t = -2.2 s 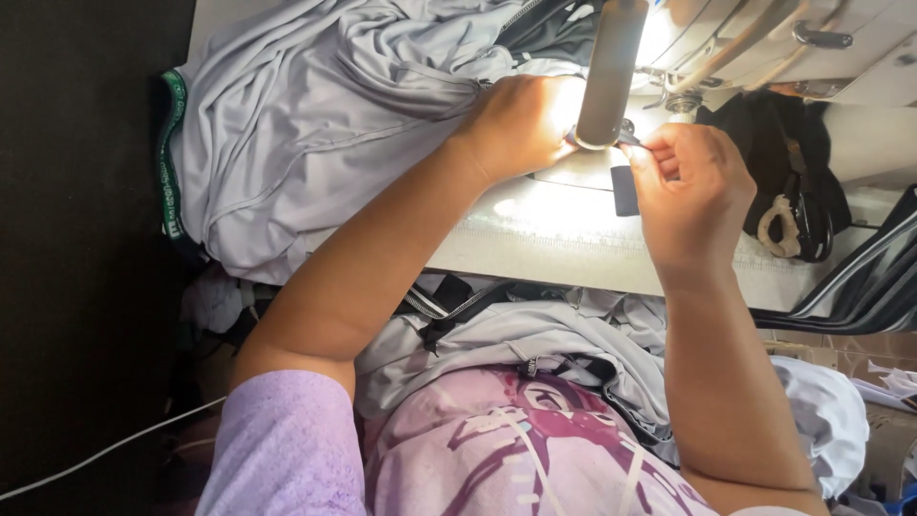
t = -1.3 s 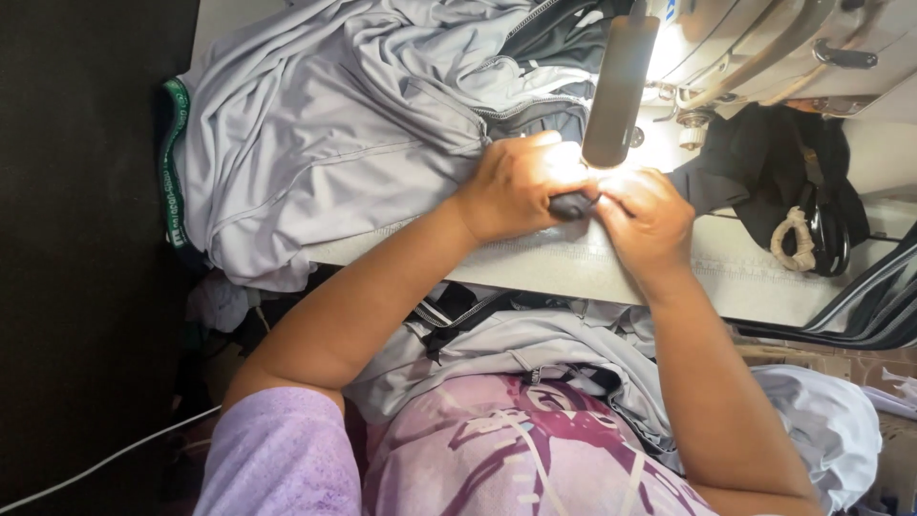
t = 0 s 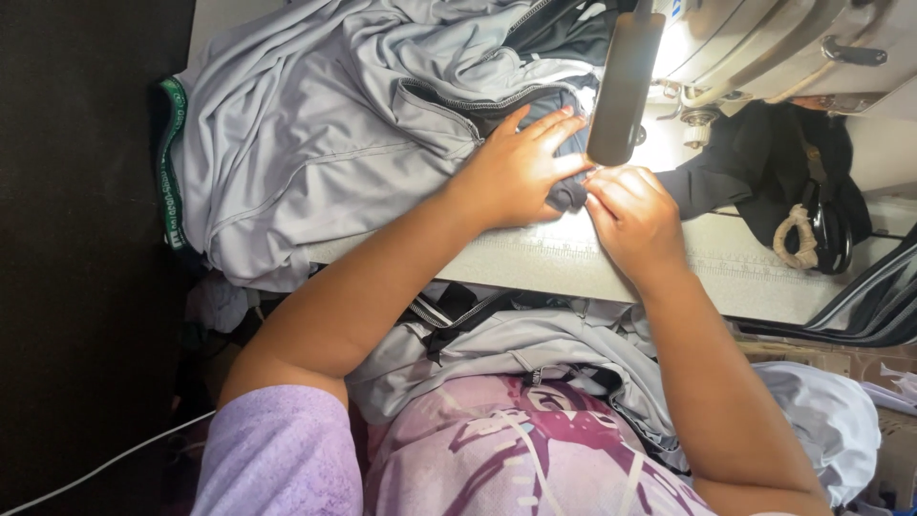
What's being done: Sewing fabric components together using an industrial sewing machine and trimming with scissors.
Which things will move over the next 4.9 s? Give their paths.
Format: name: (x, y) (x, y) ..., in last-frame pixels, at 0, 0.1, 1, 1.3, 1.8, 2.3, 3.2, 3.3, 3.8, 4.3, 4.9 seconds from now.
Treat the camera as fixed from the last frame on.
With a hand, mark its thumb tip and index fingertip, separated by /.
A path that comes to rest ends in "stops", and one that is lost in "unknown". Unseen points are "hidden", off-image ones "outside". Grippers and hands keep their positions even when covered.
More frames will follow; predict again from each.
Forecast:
left hand: (564, 207)/(587, 164) (566, 198)/(585, 156) (568, 200)/(583, 163) (571, 186)/(582, 145) (536, 61)/(515, 25) (508, 255)/(526, 228) (548, 213)/(573, 156) (545, 177)/(575, 148) (578, 124)/(606, 92) (574, 149)/(582, 98) (616, 162)/(597, 169)
right hand: (585, 188)/(584, 187) (586, 179)/(586, 178) (590, 177)/(589, 174) (599, 161)/(598, 163) (596, 154)/(595, 143) (546, 209)/(539, 212) (596, 186)/(601, 188) (634, 182)/(644, 186) (659, 169)/(664, 170) (637, 159)/(627, 158) (598, 208)/(601, 202)

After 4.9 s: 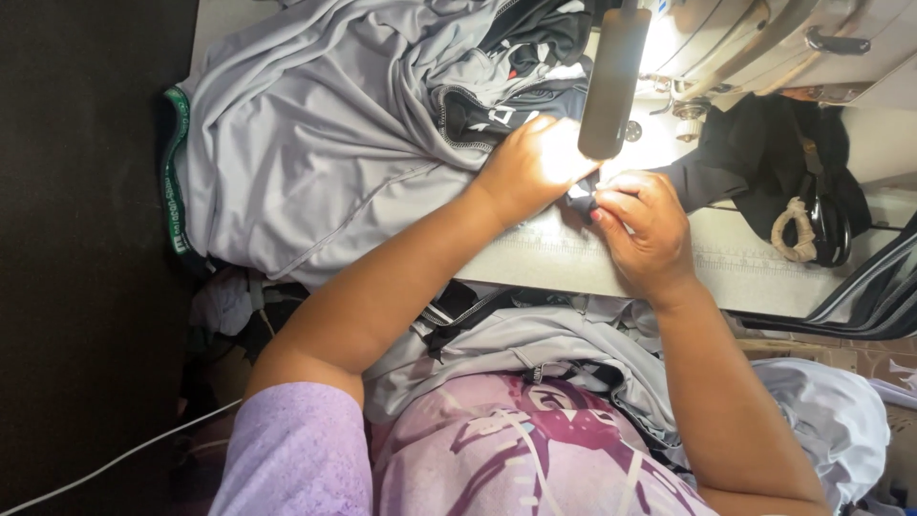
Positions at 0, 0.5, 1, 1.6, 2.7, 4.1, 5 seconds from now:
left hand: (610, 158)/(591, 165) (601, 175)/(587, 180) (559, 223)/(578, 202) (561, 188)/(576, 140) (569, 129)/(557, 122) (592, 181)/(579, 187) (570, 190)/(571, 184)
right hand: (592, 203)/(596, 198) (595, 206)/(598, 203) (578, 223)/(577, 219) (589, 151)/(594, 156) (648, 154)/(653, 158) (575, 222)/(577, 218) (572, 210)/(573, 208)

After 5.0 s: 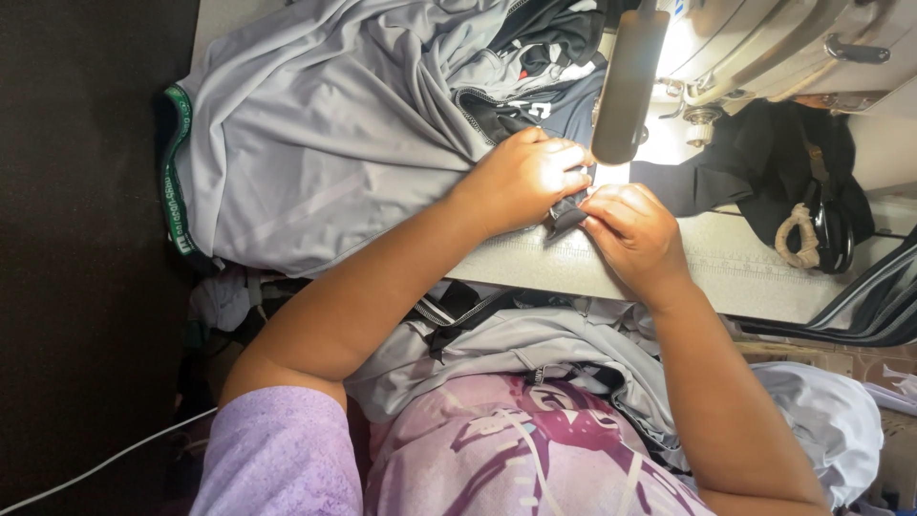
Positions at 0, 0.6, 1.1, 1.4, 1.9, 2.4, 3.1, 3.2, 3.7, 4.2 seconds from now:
left hand: (577, 191)/(578, 185) (575, 156)/(578, 155) (573, 157)/(574, 154) (585, 147)/(580, 139) (594, 144)/(577, 138) (571, 200)/(570, 191) (592, 142)/(579, 136) (593, 138)/(578, 137) (596, 134)/(577, 138) (584, 170)/(566, 171)
right hand: (579, 211)/(581, 209) (588, 176)/(589, 173) (608, 163)/(600, 147) (615, 154)/(617, 146) (615, 153)/(624, 152) (586, 197)/(586, 196) (621, 137)/(622, 150) (623, 137)/(622, 132) (622, 139)/(617, 147) (595, 162)/(601, 172)

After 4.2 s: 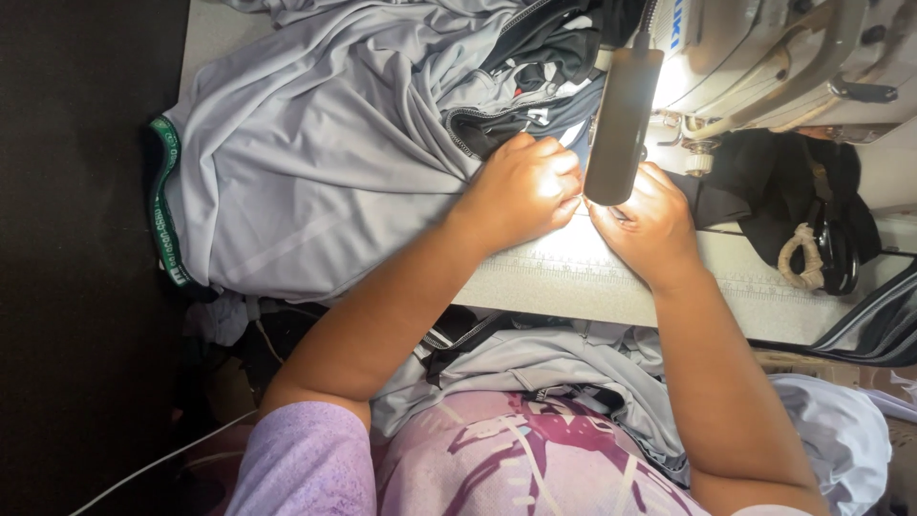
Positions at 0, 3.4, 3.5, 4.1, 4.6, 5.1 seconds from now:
grey jersey with black trim and green band: (348, 161) (366, 112) (358, 137) (321, 169) (314, 170) (312, 165)
black scissors with wrapped handle: (818, 238) (818, 238) (823, 238) (823, 279) (549, 303) (562, 296)
left hand: (582, 197)/(563, 198) (409, 170)/(400, 167) (439, 206)/(411, 203) (445, 225)/(403, 237) (461, 221)/(435, 201) (456, 224)/(425, 190)
right hand: (593, 189)/(599, 199) (912, 245)/(882, 256) (823, 267)/(845, 244) (809, 329)/(786, 317) (609, 383)/(553, 357) (557, 393)/(581, 324)

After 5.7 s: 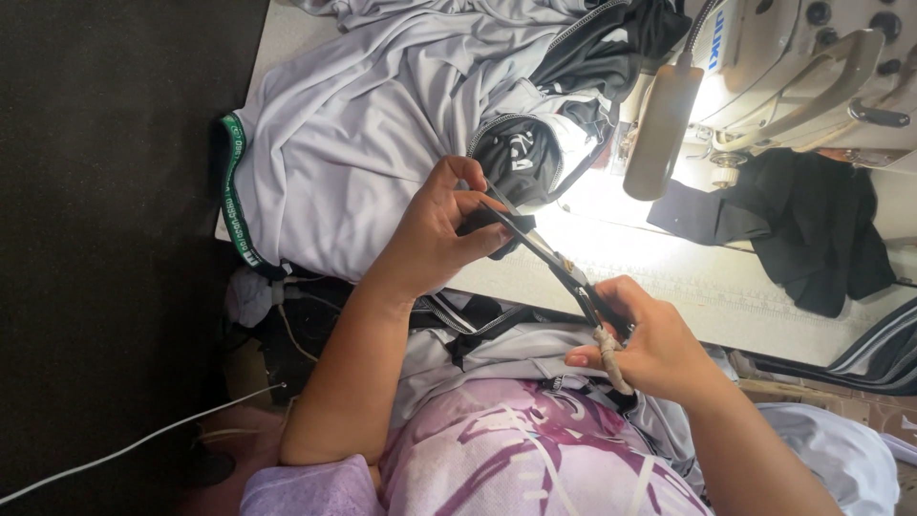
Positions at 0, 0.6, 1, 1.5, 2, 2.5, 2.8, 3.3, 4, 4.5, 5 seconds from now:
grey jersey with black trim and green band: (380, 146) (381, 148) (386, 151) (375, 158) (362, 166) (366, 166) (362, 168) (362, 180) (362, 188) (363, 187) (370, 189)
black scissors with wrapped handle: (567, 275) (569, 285) (632, 300) (634, 309) (580, 221) (614, 240) (627, 270) (604, 292) (593, 301) (601, 311) (633, 297)
left hand: (513, 235)/(485, 188) (504, 233)/(469, 202) (118, 93)/(51, 46) (429, 242)/(442, 237) (396, 277)/(401, 272) (421, 266)/(418, 236) (550, 193)/(535, 191) (534, 210)/(503, 210) (552, 260)/(532, 143) (544, 263)/(537, 144) (429, 139)/(367, 140)
right hand: (566, 359)/(590, 309) (574, 359)/(583, 329) (652, 376)/(632, 359) (679, 372)/(629, 369) (614, 266)/(599, 281) (626, 305)/(634, 300) (651, 344)/(641, 336) (610, 357)/(620, 355) (606, 385)/(607, 363) (612, 383)/(627, 374) (644, 368)/(618, 346)

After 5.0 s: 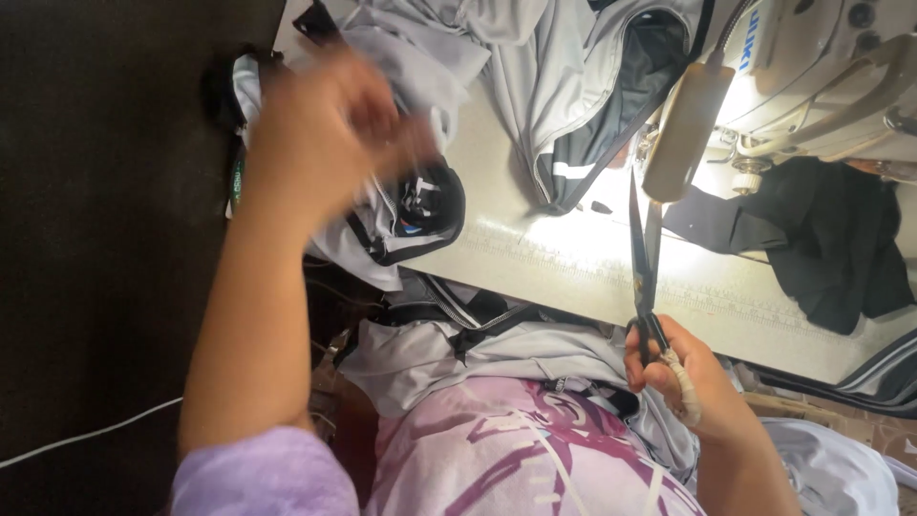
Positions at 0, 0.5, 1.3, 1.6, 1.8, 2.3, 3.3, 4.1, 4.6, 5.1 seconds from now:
grey jersey with black trim and green band: (387, 172) (353, 147) (395, 180) (401, 172) (384, 164) (376, 125) (364, 143) stops
black scissors with wrapped handle: (645, 298) (649, 314) (636, 295) (622, 309) (621, 309) (658, 310) (583, 250) (594, 257) stops
left hand: (451, 123)/(387, 122) (448, 56)/(433, 81) (455, 54)/(413, 87) (429, 88)/(415, 111) (475, 98)/(424, 136) (500, 158)/(493, 109) (503, 191)/(463, 124) (505, 199)/(469, 135) (511, 225)/(472, 139) (524, 231)/(453, 121)
right hand: (653, 370)/(626, 347) (649, 378)/(628, 356) (636, 367)/(617, 350) (607, 390)/(616, 370) (598, 376)/(610, 354) (605, 358)/(642, 340) (558, 309)/(606, 288) (576, 310)/(615, 298) (559, 324)/(608, 296) (566, 322)/(608, 302)

